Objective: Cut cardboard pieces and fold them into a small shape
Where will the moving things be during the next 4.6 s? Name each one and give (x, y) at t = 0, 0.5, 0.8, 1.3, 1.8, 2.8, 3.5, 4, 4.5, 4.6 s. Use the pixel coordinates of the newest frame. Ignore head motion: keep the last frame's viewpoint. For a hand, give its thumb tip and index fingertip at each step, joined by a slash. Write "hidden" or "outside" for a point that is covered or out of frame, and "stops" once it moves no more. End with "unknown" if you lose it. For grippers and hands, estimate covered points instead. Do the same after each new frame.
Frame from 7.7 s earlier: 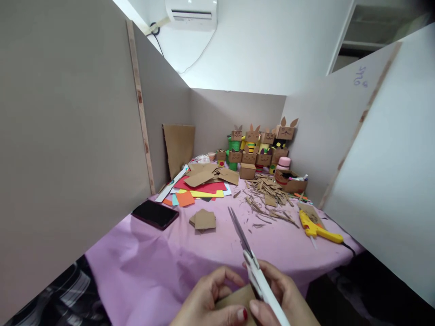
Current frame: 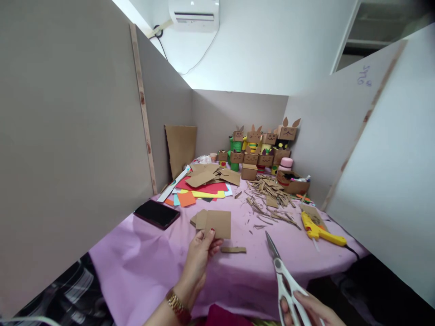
brown cardboard square: (218, 225) (227, 240) (235, 249) (245, 272) (242, 273) (247, 269) (241, 272) (244, 287) (249, 292) (249, 292)
narrow cardboard strip: (233, 250) (233, 250) (258, 237) (259, 226) stops
left hand: (214, 231)/(214, 231) (221, 244)/(220, 247) (227, 251)/(228, 252) (234, 268)/(236, 262) (234, 277)/(229, 284) (233, 278)/(239, 281) (233, 273)/(232, 268) (243, 285)/(244, 295) (203, 233)/(208, 217) (200, 230)/(207, 219)

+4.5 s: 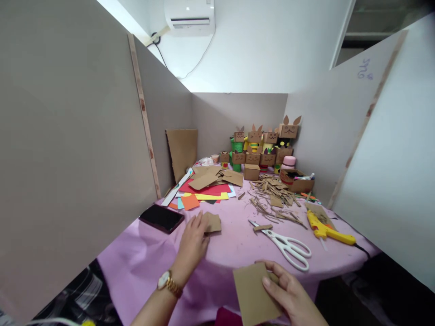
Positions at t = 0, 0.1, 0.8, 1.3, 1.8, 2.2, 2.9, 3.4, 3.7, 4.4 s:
brown cardboard square: (256, 293) (256, 294) (257, 295) (252, 247) (245, 240) (247, 245) (243, 241) (248, 239) (250, 245) (246, 245)
brown cardboard square: (212, 223) (212, 221) (218, 235) (232, 235) (243, 228) (248, 235) (243, 237) (251, 234) (253, 234) (248, 237)
left hand: (208, 236)/(212, 218) (204, 232)/(211, 221) (212, 246)/(218, 247) (227, 235)/(228, 234) (234, 228)/(238, 228) (239, 231)/(244, 233) (245, 246)/(247, 242) (241, 247)/(240, 230) (239, 231)/(244, 238) (237, 230)/(242, 230)
right hand: (262, 275)/(257, 265) (262, 277)/(257, 267) (266, 280)/(260, 274) (261, 241)/(257, 239) (246, 236)/(249, 227) (252, 227)/(247, 232) (258, 241)/(259, 234) (250, 242)/(244, 228) (254, 239)/(254, 229) (254, 235)/(250, 235)

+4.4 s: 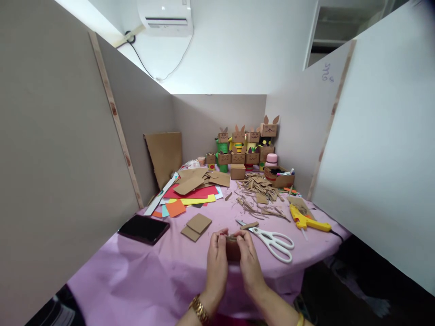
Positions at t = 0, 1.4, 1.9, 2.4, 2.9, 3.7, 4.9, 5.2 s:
brown cardboard square: (232, 249) (231, 244) (226, 241) (227, 247) (227, 247) (232, 249) stops
left hand: (222, 234)/(229, 233) (231, 242)/(228, 238) (233, 243)/(230, 238) (221, 252)/(213, 238) (224, 248)/(223, 236) (225, 251)/(230, 246) (225, 246)/(227, 242) (226, 242)/(228, 242)
right hand: (239, 237)/(236, 238) (244, 249)/(234, 240) (239, 242)/(229, 225) (240, 247)/(227, 235) (241, 248)/(227, 234) (245, 249)/(241, 251) (241, 254)/(240, 238) (239, 259)/(240, 236)

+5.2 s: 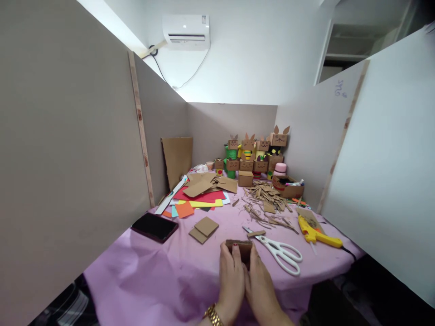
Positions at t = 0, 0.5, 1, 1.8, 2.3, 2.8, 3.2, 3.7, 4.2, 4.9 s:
left hand: (235, 245)/(235, 245) (238, 245)/(236, 247) (238, 251)/(235, 244) (231, 239)/(236, 238) (231, 239)/(237, 237) (228, 239)/(234, 238) (228, 241)/(235, 243) (229, 240)/(235, 242) stops
right hand: (246, 264)/(248, 241) (245, 267)/(249, 243) (248, 247)/(244, 248) (246, 236)/(240, 242) (247, 238)/(240, 235) (246, 240)/(239, 237) (244, 236)/(236, 236) (245, 236)/(236, 238) (245, 234)/(240, 232) (244, 233)/(238, 236)

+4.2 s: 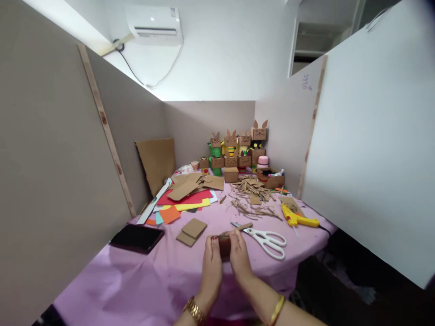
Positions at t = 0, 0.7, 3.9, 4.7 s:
brown cardboard square: (224, 247) (225, 252) (240, 283) (243, 261)
brown cardboard square: (224, 240) (225, 243) (234, 286) (190, 228)
left hand: (217, 239)/(223, 240) (218, 240)/(225, 242) (234, 277)/(234, 272) (192, 223)/(178, 214)
right hand: (232, 234)/(227, 232) (231, 233)/(226, 236) (255, 284)/(250, 310) (263, 262)/(258, 281)

